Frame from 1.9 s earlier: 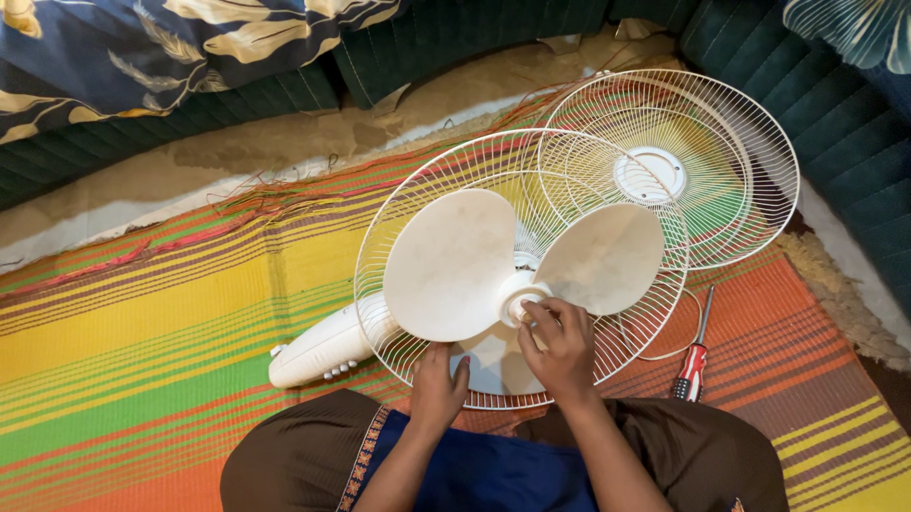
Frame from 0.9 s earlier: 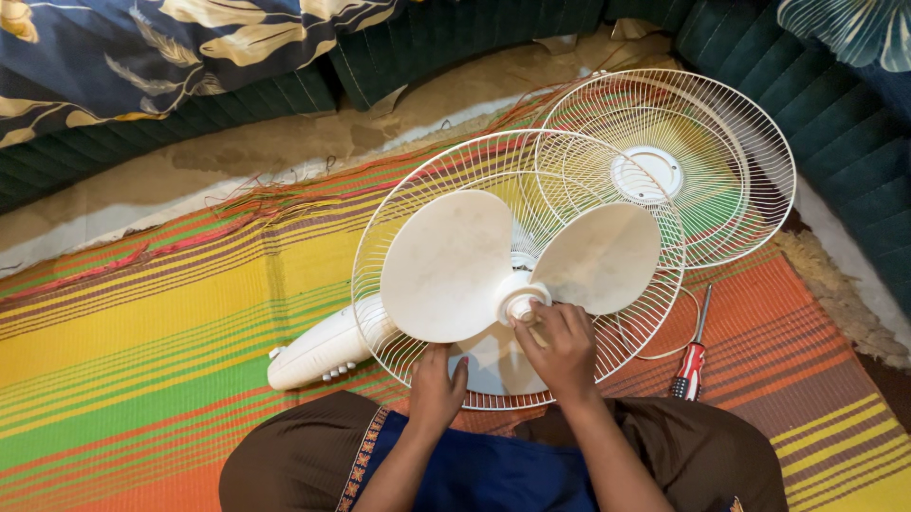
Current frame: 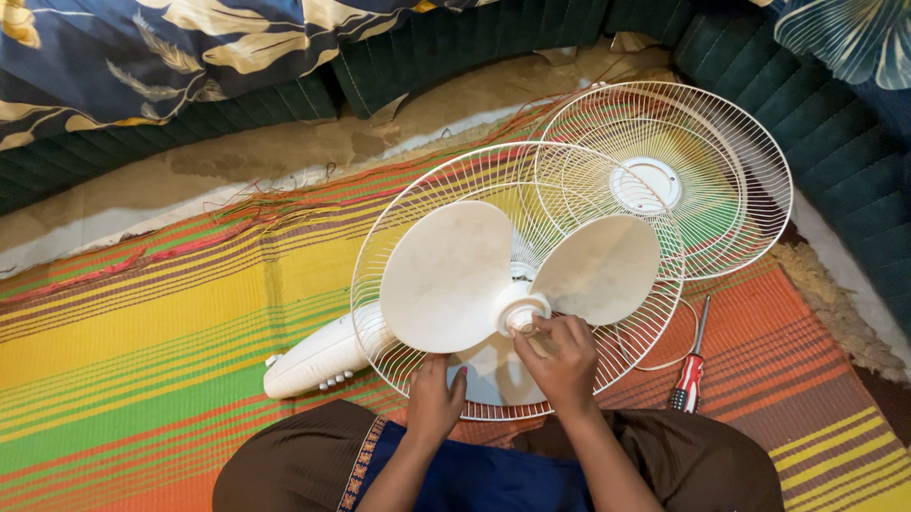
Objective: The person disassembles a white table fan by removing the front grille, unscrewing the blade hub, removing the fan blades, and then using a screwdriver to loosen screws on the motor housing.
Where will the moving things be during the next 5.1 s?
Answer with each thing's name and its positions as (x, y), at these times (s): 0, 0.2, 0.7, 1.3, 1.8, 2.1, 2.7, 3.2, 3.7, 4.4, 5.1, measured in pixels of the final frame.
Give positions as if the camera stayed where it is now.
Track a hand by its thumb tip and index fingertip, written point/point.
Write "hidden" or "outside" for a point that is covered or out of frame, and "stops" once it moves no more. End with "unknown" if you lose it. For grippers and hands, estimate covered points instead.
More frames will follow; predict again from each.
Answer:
white three-blade fan propeller: (510, 294) (511, 294) (511, 295) (515, 302) (520, 306) (516, 305) (561, 325) (788, 237) (704, 197) (653, 196) (653, 196)
small white blade cap: (524, 320) (525, 321) (745, 324) (726, 343) (710, 359) stops
white wire rear grille: (517, 279) (517, 279) (517, 279) (517, 279) (517, 279) (517, 279) (517, 279) (517, 279) (517, 279) (517, 279) (495, 293)
left hand: (461, 372)/(449, 349) (461, 371)/(449, 348) (467, 365)/(452, 345) (470, 371)/(454, 347) (464, 369)/(452, 349) (462, 373)/(450, 352) (468, 395)/(467, 374) (459, 368)/(459, 357) (463, 375)/(461, 363) (465, 378)/(463, 358) (370, 345)/(343, 332)
right hand: (519, 334)/(537, 323) (522, 334)/(543, 325) (738, 329)/(756, 326) (716, 325)/(743, 318) (549, 357)/(559, 344) (553, 359)/(562, 350) (638, 372)/(628, 361) (795, 294)/(785, 285) (699, 227)/(691, 229) (710, 253)/(715, 244) (478, 320)/(506, 275)

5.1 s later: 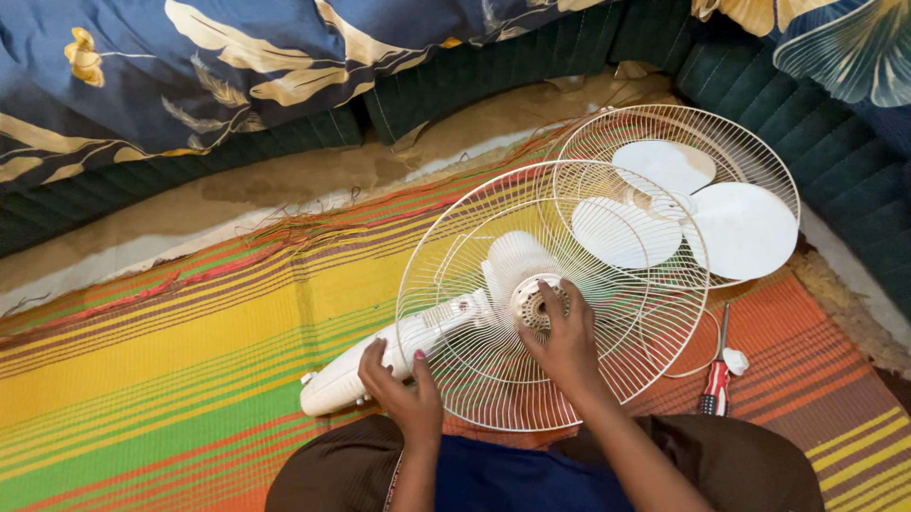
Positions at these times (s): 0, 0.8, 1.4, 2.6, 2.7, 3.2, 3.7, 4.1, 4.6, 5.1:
round white grille lock nut: (542, 304) (539, 302) (539, 302) (536, 310) (536, 308) (537, 306) (544, 309) (552, 319) (556, 327) (545, 325)
left hand: (417, 355)/(391, 344) (413, 345)/(398, 337) (419, 347)/(404, 330) (417, 349)/(413, 338) (417, 350)/(412, 337) (422, 347)/(410, 334) (424, 347)/(416, 335) (429, 348)/(428, 337) (421, 351)/(416, 339) (420, 348)/(412, 334)
right hand: (518, 328)/(544, 283) (518, 319)/(547, 288) (521, 325)/(527, 295) (507, 326)/(553, 289) (509, 322)/(554, 288) (514, 327)/(542, 290) (546, 348)/(525, 338) (557, 360)/(532, 344) (560, 366)/(548, 342) (542, 372)/(560, 312)

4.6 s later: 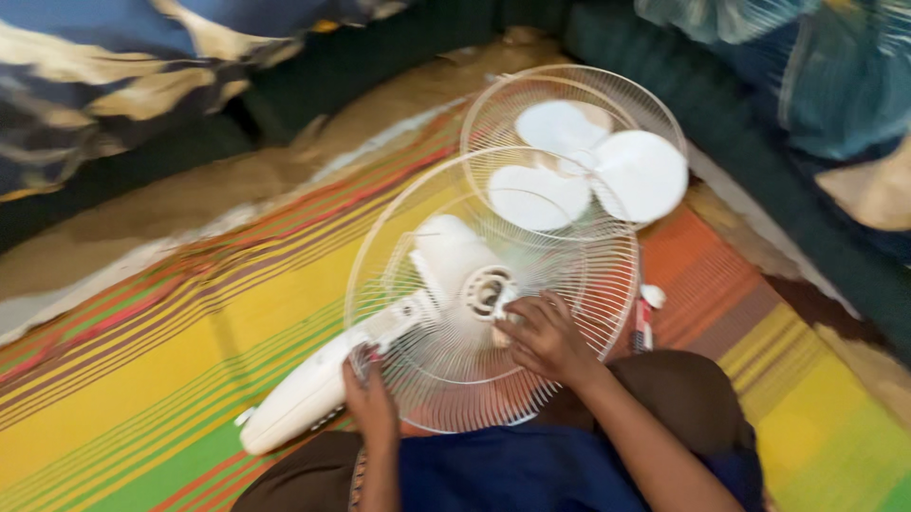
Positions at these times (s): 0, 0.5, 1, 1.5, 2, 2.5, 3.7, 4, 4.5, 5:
white wire rear grille: (491, 292) (480, 289) (485, 290) (477, 289) (483, 290) (487, 295) (469, 288) (470, 294) (465, 272) (454, 266)
round white grille lock nut: (504, 309) (492, 309) (491, 312) (594, 267) (655, 287) (669, 299) stops
white fan body with motor: (364, 341) (364, 341) (364, 341) (364, 341) (364, 341) (364, 341) (386, 342) (393, 356) (388, 344) (388, 344)
left hand: (375, 361)/(368, 349) (373, 358)/(362, 345) (376, 358)/(364, 345) (374, 359)/(362, 345) (378, 361)/(364, 350) (431, 377)/(412, 365) (486, 303)/(488, 292) (476, 291)/(474, 285) (402, 321)/(377, 299) (415, 347)/(379, 324)
right hand: (515, 345)/(499, 324) (498, 354)/(505, 293) (490, 341)/(505, 288) (573, 301)/(621, 257) (644, 291)/(677, 288) (616, 269)/(606, 281) (617, 262)/(591, 273) (623, 277)/(597, 285) (607, 295)/(592, 294) (600, 302)/(572, 305)

